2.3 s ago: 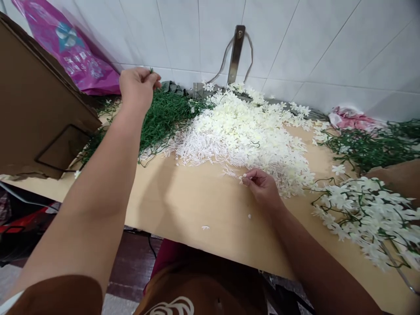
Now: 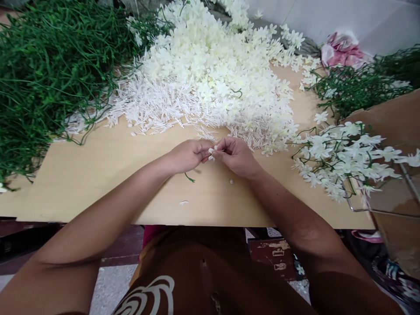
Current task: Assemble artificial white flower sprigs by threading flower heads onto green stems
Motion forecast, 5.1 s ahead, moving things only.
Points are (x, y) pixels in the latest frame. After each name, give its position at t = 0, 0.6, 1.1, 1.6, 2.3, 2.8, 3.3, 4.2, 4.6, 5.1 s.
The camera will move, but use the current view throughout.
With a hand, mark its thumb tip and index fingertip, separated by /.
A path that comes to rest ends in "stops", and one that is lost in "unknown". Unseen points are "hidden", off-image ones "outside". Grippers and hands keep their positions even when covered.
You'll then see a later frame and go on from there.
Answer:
green forked stem: (187, 175) (180, 174) (181, 176) (191, 176) (167, 168) (161, 163) (162, 144) stops
white flower head: (211, 154) (213, 148) (214, 152) (210, 151) (190, 142) (171, 133) hidden hidden hidden hidden
left hand: (213, 153)/(208, 161) (217, 148)/(210, 157) (219, 151)/(208, 161) (219, 147)/(207, 159) (193, 138)/(188, 151) (168, 127)/(168, 135) (226, 120)/(226, 119) (220, 136)/(219, 129) (218, 135)/(224, 126) (218, 135)/(218, 135)
right hand: (206, 156)/(218, 154) (212, 150)/(216, 150) (212, 159)/(217, 153) (206, 156)/(215, 152) (215, 141)/(216, 138) (231, 132)/(235, 134) (248, 114)/(254, 119) (226, 130)/(223, 135) (222, 132)/(225, 134) (222, 134)/(227, 133)

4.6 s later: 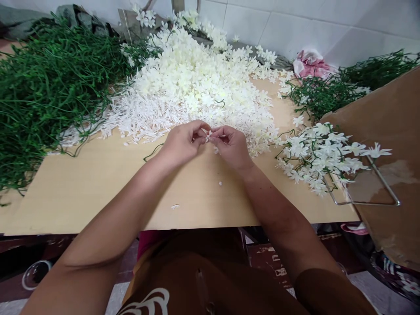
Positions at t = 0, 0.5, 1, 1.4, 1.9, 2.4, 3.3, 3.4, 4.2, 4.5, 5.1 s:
green forked stem: (154, 151) (154, 151) (163, 145) (156, 145) (183, 150) (179, 177) (175, 179) (173, 180) (177, 179) (179, 178) (174, 180)
white flower head: hidden hidden hidden hidden (177, 175) (191, 190) (182, 191) (176, 192) (187, 194) (191, 188) (181, 195)
white flower head: (209, 136) (208, 139) (211, 140) (188, 157) (202, 144) (195, 149) (190, 152) stops
left hand: (204, 141)/(210, 132) (204, 141)/(205, 141) (168, 167)/(175, 163) (151, 153)/(153, 156) (191, 148)/(187, 149) (196, 152)/(191, 154) (194, 153)/(186, 155) (195, 153)/(185, 155) (196, 148)/(189, 157) (196, 148)/(191, 160) (195, 148)/(188, 164)
right hand: (209, 138)/(211, 139) (206, 139)/(212, 138) (208, 138)/(211, 140) (186, 158)/(193, 157) (202, 142)/(205, 144) (192, 151)/(200, 150) (186, 158)/(197, 155) (186, 158)/(196, 155) (189, 151)/(196, 151) (191, 150)/(197, 151) (191, 153)/(197, 154)

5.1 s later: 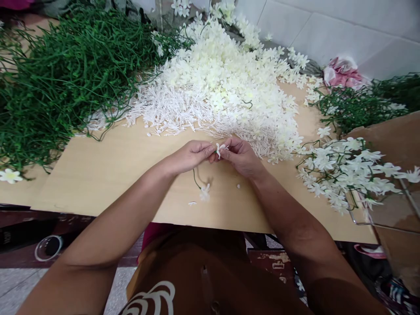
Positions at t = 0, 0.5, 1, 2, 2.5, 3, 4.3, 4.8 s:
white flower head: (204, 192) (191, 189) (193, 189) hidden hidden hidden hidden hidden
green forked stem: hidden hidden hidden hidden hidden hidden (206, 161) (218, 159)
right hand: (218, 152)/(221, 153) (215, 160)/(219, 157) (206, 161)/(219, 158) unknown

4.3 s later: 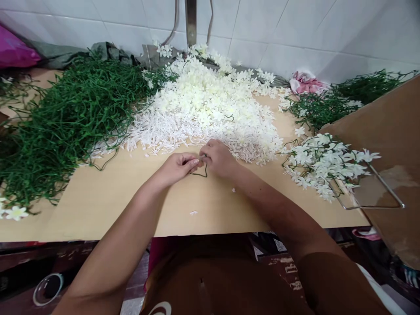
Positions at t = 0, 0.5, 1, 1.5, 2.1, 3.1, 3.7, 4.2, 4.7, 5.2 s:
green forked stem: (201, 171) (211, 168) (211, 168) (211, 168) (211, 168) (211, 168) (189, 181) (196, 179) stops
white flower head: hidden hidden (217, 121) (224, 136) (223, 138) (221, 144) (219, 148) (213, 149) (211, 151) (210, 154)
left hand: (203, 161)/(200, 168) (212, 135)/(214, 136) (217, 123)/(216, 123) (222, 134)/(220, 133) (224, 138)/(220, 138) (216, 144)/(217, 145) (195, 155)/(193, 157) (207, 153)/(207, 152) (207, 154)/(207, 154) (206, 156)/(207, 156)
right hand: (204, 157)/(201, 158) (234, 133)/(235, 133) (234, 132)/(236, 132) (226, 136)/(228, 138) (223, 139)/(225, 142) (223, 143)/(226, 143) (216, 149)/(218, 148) (213, 149)/(215, 151) (207, 154)/(215, 153) (205, 157)/(214, 155)

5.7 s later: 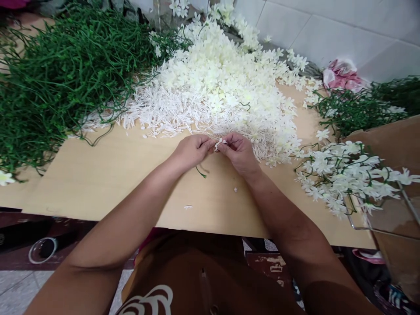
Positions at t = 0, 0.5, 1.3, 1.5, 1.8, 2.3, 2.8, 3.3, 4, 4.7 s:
green forked stem: (198, 170) (194, 174) (194, 175) (197, 175) (199, 175) (196, 174) (197, 175) (193, 174) (198, 174) (182, 173)
white flower head: (219, 144) (217, 149) (215, 150) (214, 149) (213, 148) (216, 148) (215, 151) (217, 146) (215, 147) (209, 154)
left hand: (214, 142)/(210, 152) (216, 144)/(206, 156) (215, 146)/(205, 156) (215, 146)/(207, 157) (213, 147)/(207, 157) (214, 141)/(207, 154) (212, 146)/(206, 157) (212, 140)/(204, 154) (209, 149)/(207, 159) (205, 148)/(193, 158)
right hand: (214, 146)/(221, 144) (211, 154)/(219, 151) (209, 155)/(219, 153) (208, 154)/(219, 153) (207, 152)/(217, 151) (214, 149)/(217, 150) (210, 152)/(217, 153) (213, 146)/(218, 146) (207, 152)/(216, 150) (215, 132)/(210, 130)

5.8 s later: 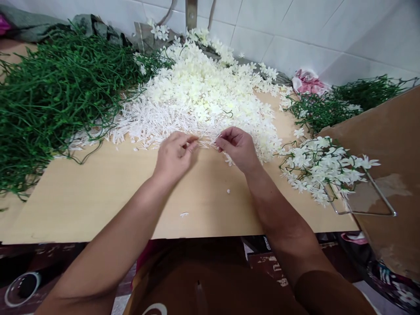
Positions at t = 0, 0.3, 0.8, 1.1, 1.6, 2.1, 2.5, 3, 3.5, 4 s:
white flower head: hidden hidden hidden hidden (206, 141) (202, 143) (201, 142) (203, 142) (198, 147) (202, 150)
left hand: (196, 144)/(198, 142) (205, 150)/(205, 152) (205, 155)/(209, 158) (203, 152)/(206, 155) (204, 146)/(202, 147) (201, 146)/(198, 151) (200, 148)/(199, 150) (200, 146)/(198, 145) (196, 149)/(195, 150) (173, 166)/(177, 169)
right hand: (213, 139)/(220, 140) (202, 150)/(206, 146) (224, 130)/(226, 131) (225, 126)/(228, 127) (207, 140)/(212, 140) (204, 142)/(207, 145) (201, 144)/(207, 144) (200, 142)/(208, 143) (196, 148)/(202, 145) (198, 149)/(203, 149)

